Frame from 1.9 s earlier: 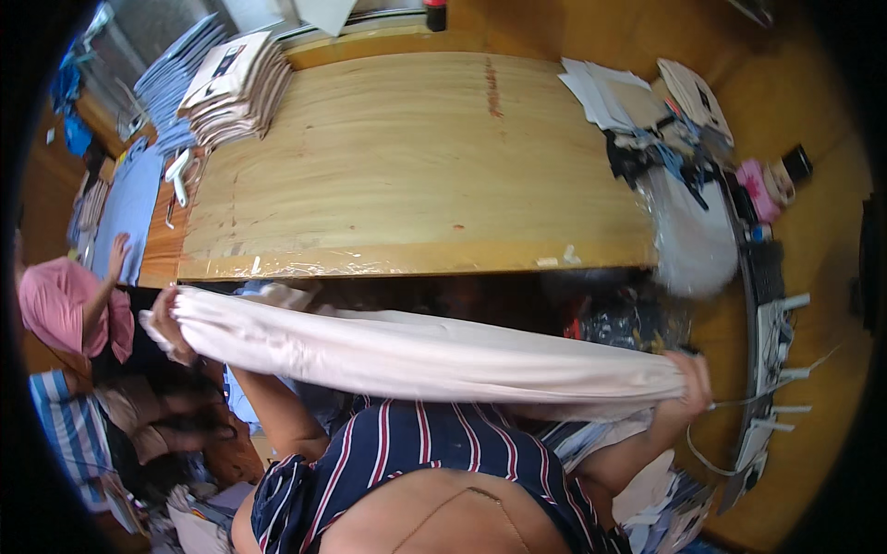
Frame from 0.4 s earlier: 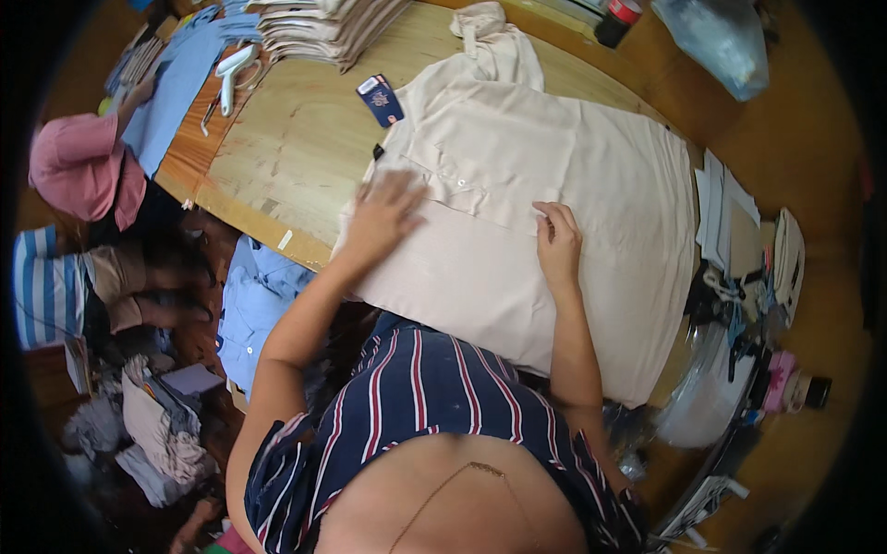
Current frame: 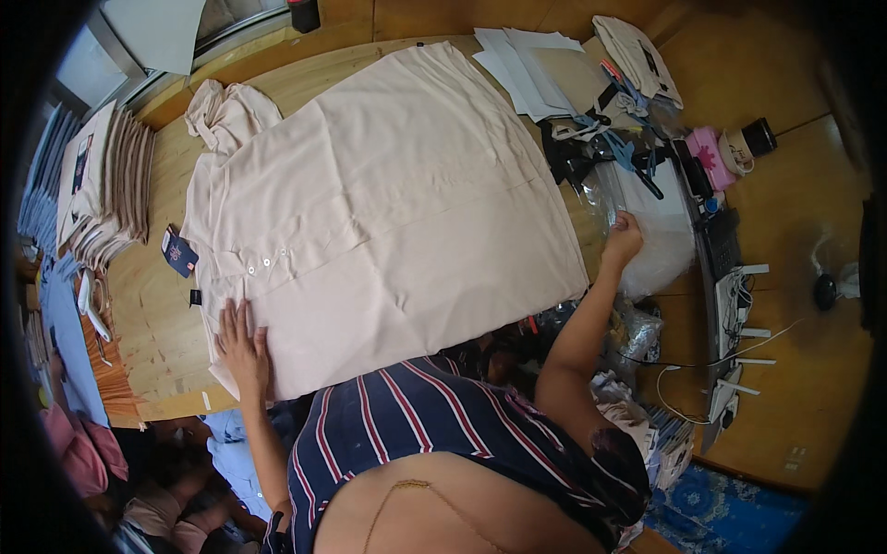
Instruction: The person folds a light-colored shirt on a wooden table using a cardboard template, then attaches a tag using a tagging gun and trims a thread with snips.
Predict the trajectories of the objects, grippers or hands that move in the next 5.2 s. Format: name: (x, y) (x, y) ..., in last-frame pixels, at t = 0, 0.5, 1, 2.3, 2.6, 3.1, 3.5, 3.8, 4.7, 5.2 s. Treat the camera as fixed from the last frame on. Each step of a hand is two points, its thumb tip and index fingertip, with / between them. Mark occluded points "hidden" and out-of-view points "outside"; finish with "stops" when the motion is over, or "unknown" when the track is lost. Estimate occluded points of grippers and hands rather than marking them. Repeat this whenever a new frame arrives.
black thread snips: hidden hidden (691, 176) (313, 238) (306, 243) (373, 189) (383, 204) (357, 206) (322, 229) (323, 229)
left hand: (250, 329)/(235, 304) (250, 330)/(235, 305) (270, 276)/(258, 268) (273, 249)/(272, 243) (273, 249)/(272, 243) (321, 246)/(318, 240) (295, 280)/(291, 279) (276, 305)/(277, 300) (281, 252)/(279, 247) (267, 277)/(272, 276)
right hand: (617, 222)/(617, 210) (625, 167)/(629, 163) (672, 174)/(678, 176) (309, 246)/(309, 230) (306, 250)/(304, 235) (362, 200)/(366, 192) (374, 213)/(377, 208) (344, 220)/(348, 206) (311, 238)/(318, 232) (313, 239)/(318, 231)

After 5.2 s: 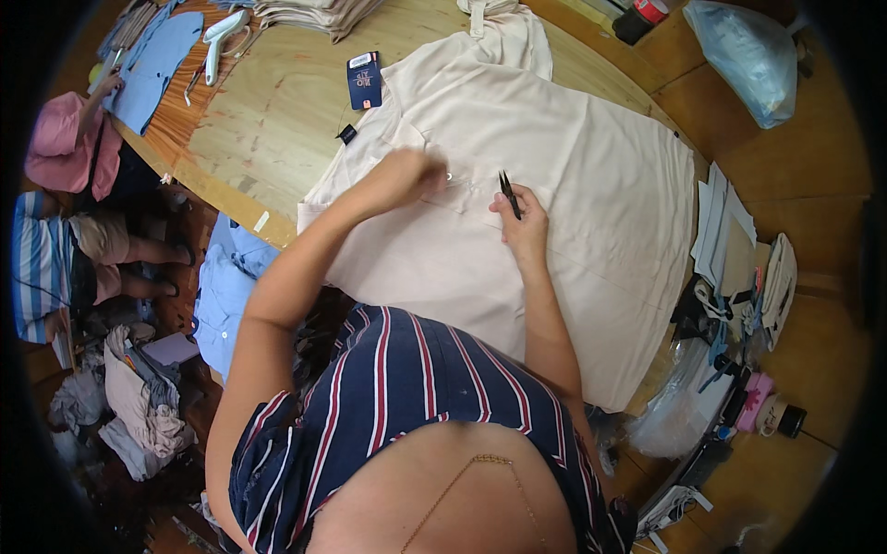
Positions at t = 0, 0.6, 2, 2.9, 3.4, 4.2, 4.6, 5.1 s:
black thread snips: (510, 195) (501, 197) (504, 185) (448, 178) (444, 178) (453, 177) (445, 178) (456, 173)
left hand: (435, 186)/(438, 189) (451, 175)/(453, 166) (385, 252)/(387, 252) (411, 156)/(414, 150) (417, 159)/(415, 154) (412, 158)/(414, 152) (417, 160)/(418, 154) (385, 141)/(386, 135)
right hand: (498, 195)/(502, 191) (489, 198)/(502, 191) (489, 186)/(505, 180) (444, 186)/(452, 171) (440, 187)/(448, 172) (446, 185)/(457, 170) (441, 188)/(449, 172) (446, 181)/(458, 167)

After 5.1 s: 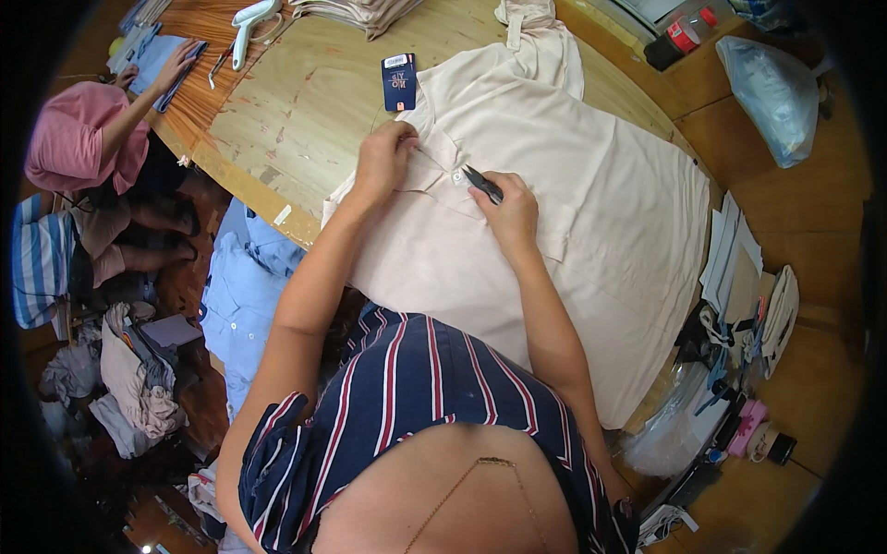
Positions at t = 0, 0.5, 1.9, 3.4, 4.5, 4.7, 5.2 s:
black thread snips: (484, 184) (480, 184) (484, 167) (439, 230) (463, 187) (461, 182) (411, 206)
left hand: (416, 145)/(417, 140) (412, 147)/(412, 144) (421, 118)/(421, 124) (427, 171)/(442, 164) (432, 139)/(430, 151) (430, 134)/(428, 146) (426, 135)/(423, 136)
right hand: (474, 191)/(486, 178) (472, 192)/(485, 178) (474, 173)/(487, 156) (457, 229)/(445, 212) (456, 191)/(471, 185) (451, 189)/(462, 171) (430, 204)/(428, 196)

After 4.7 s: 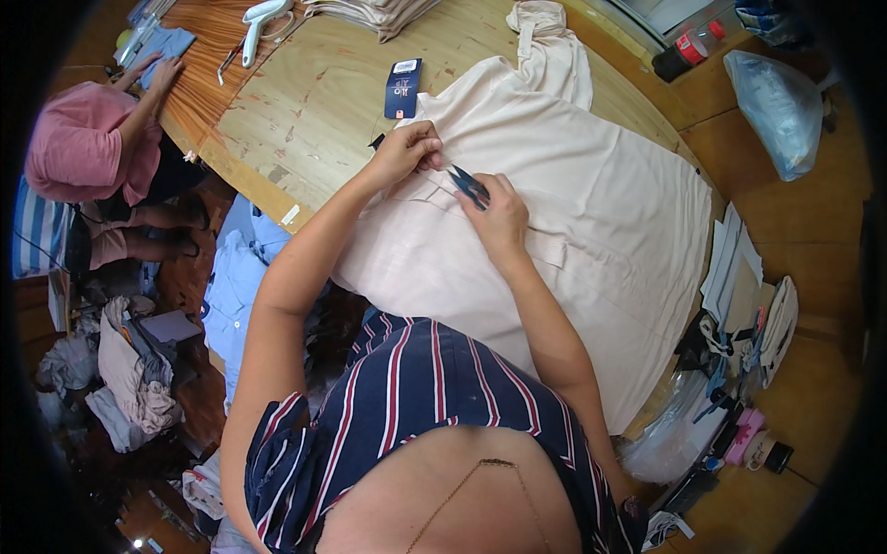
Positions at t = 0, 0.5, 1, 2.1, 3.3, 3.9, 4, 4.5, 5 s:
black thread snips: (470, 187) (419, 210) (424, 212) (468, 152) (532, 170) (528, 169) (529, 168) (623, 245) (674, 387)
left hand: (440, 138)/(437, 150) (436, 139)/(434, 139) (452, 165)/(452, 157) (417, 204)/(409, 185) (428, 146)/(429, 150) (420, 128)/(418, 128) (388, 140)/(386, 142) (342, 228)/(344, 197) (398, 148)/(401, 133)
right hand: (460, 194)/(471, 176) (438, 207)/(436, 200) (443, 206)/(443, 199) (476, 157)/(474, 146) (509, 184)/(509, 183) (509, 179)/(505, 181) (509, 178)/(506, 180) (612, 245)/(618, 222) (665, 380)/(679, 385)

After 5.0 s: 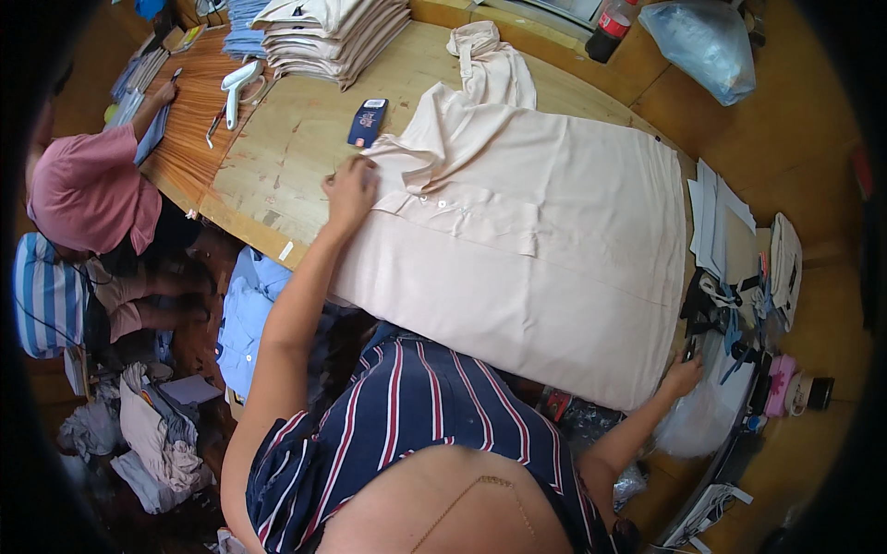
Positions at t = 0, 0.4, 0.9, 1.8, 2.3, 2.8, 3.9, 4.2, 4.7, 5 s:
cream button-up shirt: (516, 238) (504, 239) (498, 245) (507, 224) (671, 40) (546, 189) (513, 232) (508, 236) (509, 221) (500, 227)
left hand: (372, 180)/(372, 167) (378, 148)/(385, 132) (359, 135)/(355, 128) (274, 55)/(284, 51) unknown
right hand: (680, 349)/(696, 350) (630, 318)/(648, 302) (656, 283)/(673, 283) (756, 262)/(754, 250) unknown

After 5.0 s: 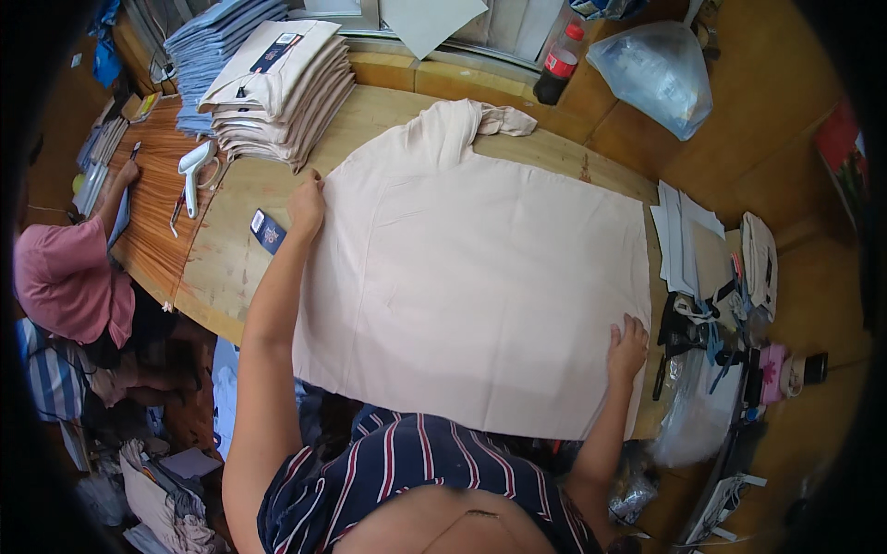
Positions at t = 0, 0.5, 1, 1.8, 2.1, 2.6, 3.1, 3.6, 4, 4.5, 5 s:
cream button-up shirt: (468, 291) (483, 289) (472, 286) (472, 286) (472, 286) (472, 286) (472, 286) (472, 286) (484, 290) (486, 290) (459, 336)
cardboard folding template: (711, 259) (711, 259) (711, 267) (756, 226) (777, 304) (392, 278) (370, 295) (369, 289) (399, 294) stops
left hand: (326, 186)/(318, 179) (369, 176)/(365, 154) (389, 304)/(395, 268) (330, 355)/(310, 332) (311, 341)/(297, 320) (292, 346)/(280, 328) (329, 344)/(317, 323) (332, 341)/(319, 321) (348, 188)/(343, 178) (390, 131)/(389, 130) (317, 336)/(324, 299)
right hand: (618, 325)/(628, 315) (614, 254)/(627, 243) (700, 292)/(703, 287) (761, 283)/(763, 278) (705, 289)/(700, 263) (478, 255)/(474, 243) (453, 247)/(450, 236) (454, 240)/(460, 223) (646, 228)/(645, 218) (655, 222)/(663, 217) (638, 394)/(638, 386)

